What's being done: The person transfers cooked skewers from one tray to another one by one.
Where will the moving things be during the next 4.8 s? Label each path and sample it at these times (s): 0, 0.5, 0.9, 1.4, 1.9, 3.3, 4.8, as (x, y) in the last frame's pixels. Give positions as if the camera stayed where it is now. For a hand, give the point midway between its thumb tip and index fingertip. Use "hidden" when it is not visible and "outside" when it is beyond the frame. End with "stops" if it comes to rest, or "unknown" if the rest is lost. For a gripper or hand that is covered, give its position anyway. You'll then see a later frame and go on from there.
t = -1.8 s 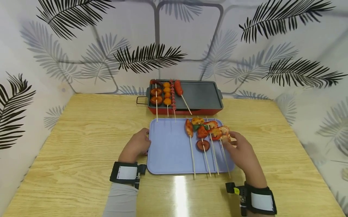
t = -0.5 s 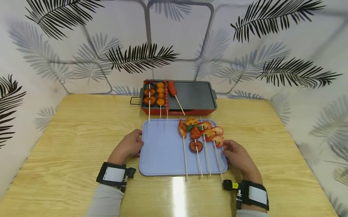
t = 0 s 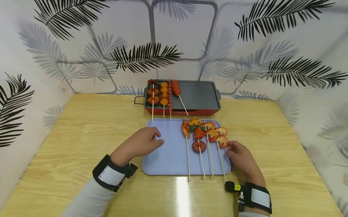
red sausage skewer: (177, 90) (177, 90) (177, 90) (177, 90) (177, 85) (190, 87) (179, 117)
left hand: (164, 136) (192, 120) (188, 103) (182, 103) (181, 101) (183, 102) (179, 135)

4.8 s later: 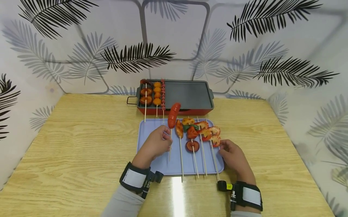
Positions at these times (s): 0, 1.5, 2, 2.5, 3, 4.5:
red sausage skewer: (173, 118) (174, 132) stops
left hand: (173, 135) (173, 147) (176, 142) (169, 136) (171, 131) (164, 118)

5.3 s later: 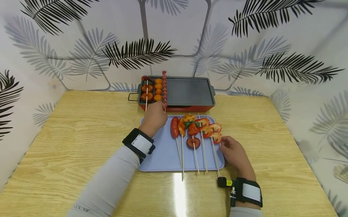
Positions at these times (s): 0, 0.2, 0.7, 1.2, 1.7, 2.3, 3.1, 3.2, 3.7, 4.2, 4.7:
skewer of small red meat pieces: (165, 92) (167, 90) (165, 93) (166, 101) (169, 127) (169, 127) (167, 127) (169, 127) (169, 128) (163, 133) (165, 137)
left hand: (166, 112) (166, 112) (166, 116) (166, 125) (163, 140) (173, 146) (170, 147) (168, 147) (165, 148) (161, 153) (162, 157)

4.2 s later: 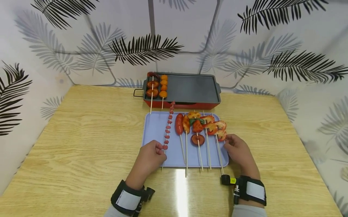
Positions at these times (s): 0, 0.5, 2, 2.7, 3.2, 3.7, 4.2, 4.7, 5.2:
skewer of small red meat pieces: (168, 130) (169, 134) (169, 137) stops
skewer of orange balls: (164, 89) (164, 89) (164, 89) (164, 89) (164, 89) (165, 89) (169, 91) (167, 98) (165, 105)
left hand: (165, 150) (166, 153) (169, 121) (172, 107) (166, 103) (165, 104) (166, 106) (165, 116) (164, 124)

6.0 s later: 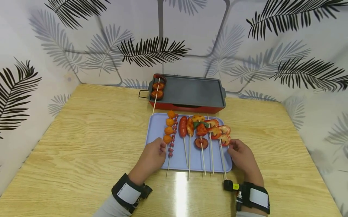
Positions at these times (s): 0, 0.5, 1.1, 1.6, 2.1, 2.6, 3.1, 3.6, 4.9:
left hand: (166, 146) (166, 148) (167, 148) (166, 145) (158, 127) (153, 105) (156, 104) (157, 108) (156, 112)

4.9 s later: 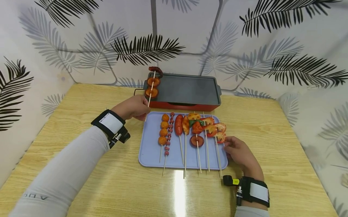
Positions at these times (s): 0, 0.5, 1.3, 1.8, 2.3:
brown mushroom skewer: (152, 89) (146, 92) (147, 108) (148, 124) (149, 132)
left hand: (151, 111) (149, 114) (146, 131) (145, 145) (146, 151)

